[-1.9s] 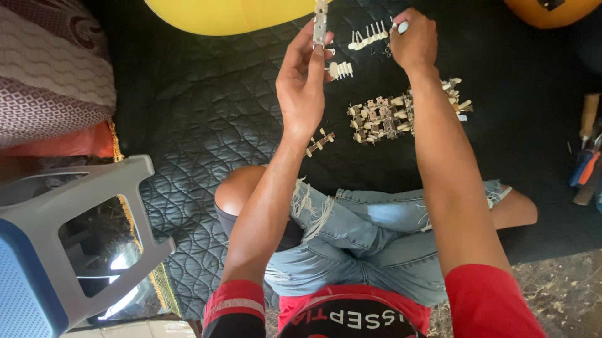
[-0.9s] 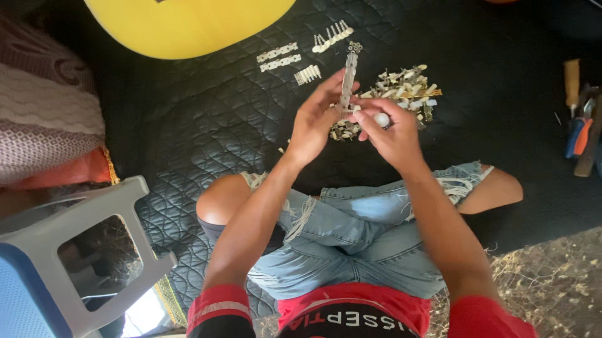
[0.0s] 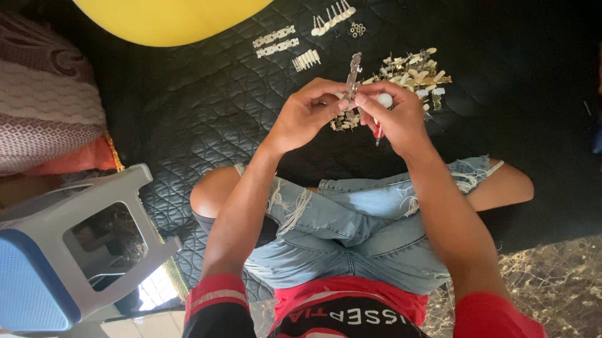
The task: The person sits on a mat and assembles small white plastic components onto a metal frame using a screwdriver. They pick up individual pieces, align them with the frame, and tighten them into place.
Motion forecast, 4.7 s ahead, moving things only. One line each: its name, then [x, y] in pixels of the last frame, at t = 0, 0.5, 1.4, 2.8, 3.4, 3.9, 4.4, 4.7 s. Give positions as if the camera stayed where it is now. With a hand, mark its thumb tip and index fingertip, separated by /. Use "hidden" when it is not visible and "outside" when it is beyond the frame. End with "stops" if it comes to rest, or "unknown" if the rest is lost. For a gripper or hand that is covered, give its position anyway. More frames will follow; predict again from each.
flag-patterned screwdriver: [382, 115] [394, 109] [398, 94] [379, 91] [374, 93] [371, 105] [359, 107] [365, 105]
metal tuner mounting plate: [353, 81] [330, 68] [340, 71] [333, 62] [327, 59] [324, 66] [320, 60] [323, 58]
tuning key with white knob: [357, 100] [354, 84] hidden hidden hidden hidden hidden hidden
white plastic string post: hidden hidden [330, 91] [318, 86] [311, 86] [308, 91] [300, 84] [304, 83]
left hand: [344, 103]/[348, 84] [336, 91]/[344, 83] [335, 93]/[343, 77] [328, 86]/[329, 74] [316, 81]/[331, 72] [312, 85]/[333, 82] [306, 78]/[328, 76] [309, 76]/[330, 75]
right hand: [359, 98]/[359, 92] [383, 86]/[378, 75] [413, 80]/[408, 82] [390, 87]/[394, 78] [389, 89]/[390, 80] [380, 107]/[386, 97] [364, 116]/[374, 96] [371, 112]/[387, 84]

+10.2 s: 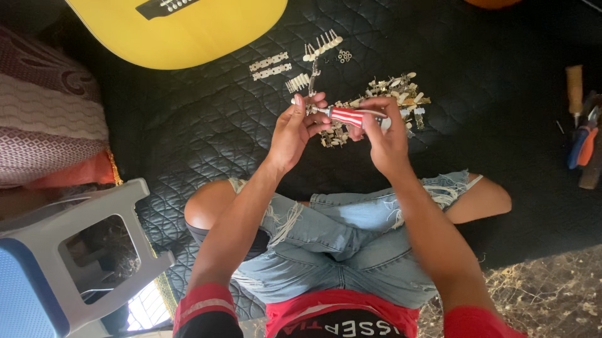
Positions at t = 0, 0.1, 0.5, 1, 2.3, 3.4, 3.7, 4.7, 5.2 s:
flag-patterned screwdriver: [354, 116] [354, 117] [372, 115] [384, 113] [355, 160] [334, 52] [326, 61] [345, 84] [367, 107]
metal tuner mounting plate: [312, 83] [312, 83] [310, 82] [312, 84] [285, 70] [214, 48] [217, 49] [252, 55] [329, 94]
tuning key with white knob: hidden hidden hidden hidden hidden [234, 80] [235, 79] [262, 87] hidden
white plastic string post: [296, 101] [296, 102] [296, 102] [298, 102] [273, 89] [213, 82] [214, 81] [243, 83] [306, 101]
left hand: [297, 99]/[322, 95] [298, 99]/[322, 95] [295, 98]/[324, 95] [296, 101]/[326, 100] [272, 89]/[305, 84] [208, 78]/[241, 63] [209, 76]/[243, 62] [239, 81]/[274, 72] [305, 99]/[333, 108]
right hand: [361, 122]/[364, 105] [361, 123]/[363, 109] [384, 116]/[379, 102] [412, 105]/[396, 99] [344, 161]/[348, 165] [326, 58]/[340, 39] [327, 67]/[320, 59] [328, 89]/[326, 79] [343, 111]/[344, 79]

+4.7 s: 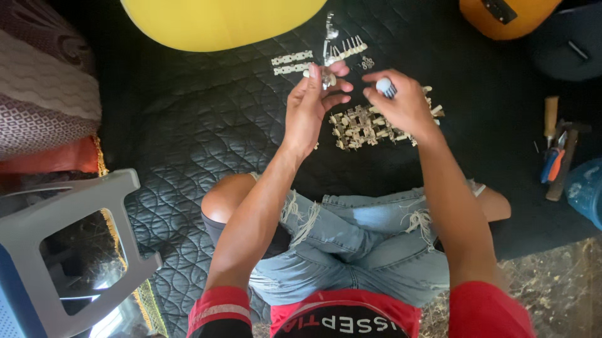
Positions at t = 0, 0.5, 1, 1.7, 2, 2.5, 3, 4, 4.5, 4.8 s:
flag-patterned screwdriver: [386, 88] [423, 112] [419, 122] [408, 123] [400, 125] [407, 110] [345, 74] [382, 115] [355, 120] [391, 92]
metal tuner mounting plate: [327, 47] [383, 96] [385, 117] [379, 143] [376, 156] [316, 83] [292, 59] [322, 58] [323, 61] [314, 54]
tuning key with white knob: [330, 81] hidden hidden hidden hidden [323, 90] [323, 91] [323, 95] [326, 96] [319, 90]
white plastic string post: [309, 74] [355, 100] [359, 104] [369, 105] [373, 105] [380, 106] [334, 80] hidden hidden hidden
left hand: [310, 71]/[343, 67] [358, 99]/[377, 110] [364, 102]/[373, 124] [370, 108]/[372, 139] [374, 119]/[373, 144] [304, 66]/[329, 95] [266, 64]/[291, 84] [286, 62]/[317, 99] [291, 64]/[317, 101] [283, 63]/[311, 98]
right hand: [369, 92]/[365, 81] [398, 114]/[405, 83] [390, 119]/[395, 110] [389, 119]/[383, 109] [378, 129]/[375, 118] [384, 110]/[390, 104] [339, 78]/[345, 82] [355, 105]/[360, 92] [334, 108]/[338, 101] [357, 91]/[361, 84]

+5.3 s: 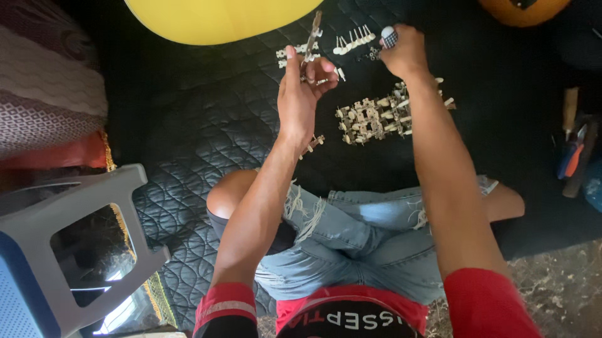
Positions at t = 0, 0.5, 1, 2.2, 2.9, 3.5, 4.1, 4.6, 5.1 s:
flag-patterned screwdriver: [388, 38] [410, 58] [418, 115] [420, 130] [428, 130] [423, 119] [438, 135] [423, 119] [425, 133]
metal tuner mounting plate: [311, 43] [334, 53] [378, 109] [385, 84] [393, 84] [394, 88] [402, 88] [395, 89] [399, 88]
tuning key with white knob: [319, 82] [323, 92] hidden [384, 113] [391, 111] [391, 115] [397, 122] [391, 118] [396, 120]
left hand: [290, 56]/[311, 80] [301, 56]/[325, 92] [361, 82]/[362, 131] [375, 106]/[377, 98] [384, 118]/[388, 100] [392, 124]/[401, 101] [387, 128]/[396, 109] [391, 127]/[400, 103] [387, 127]/[393, 106]
right hand: [381, 52]/[382, 38] [385, 62]/[389, 52] [392, 111]/[393, 95] [397, 119]/[396, 106] [403, 115]/[404, 106] [398, 113]/[393, 112] [408, 126]/[414, 113] [399, 111]/[398, 118] [401, 119]/[405, 119]

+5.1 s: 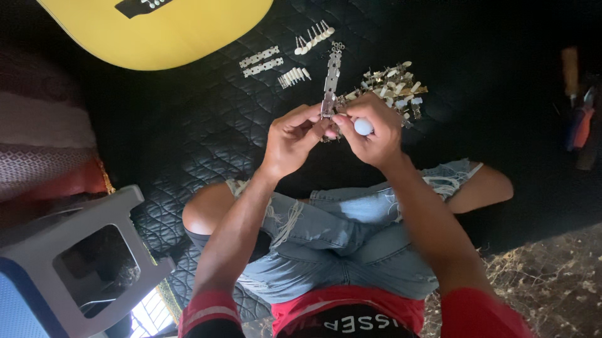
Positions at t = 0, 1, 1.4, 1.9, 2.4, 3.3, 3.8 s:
flag-patterned screwdriver: [363, 127] [395, 79] [350, 14] [345, 18] [345, 128] [349, 163] [346, 161]
metal tuner mounting plate: [331, 84] [267, 46] [242, 38] [232, 35] [231, 37] [253, 76] [264, 86]
tuning key with white knob: [337, 116] [367, 62] [335, 16] [332, 24] [332, 30] stops
left hand: [330, 125]/[331, 103] [276, 86]/[274, 67] [256, 77]/[253, 59] [245, 72]/[243, 53] [245, 71]/[244, 52] [252, 97]/[250, 89] [242, 93]/[250, 84]
right hand: [336, 116]/[341, 116] [372, 67]/[377, 63] [336, 20]/[339, 23] [330, 25]/[337, 22] [329, 127]/[324, 117] [339, 166]/[333, 153] [335, 167]/[330, 154]

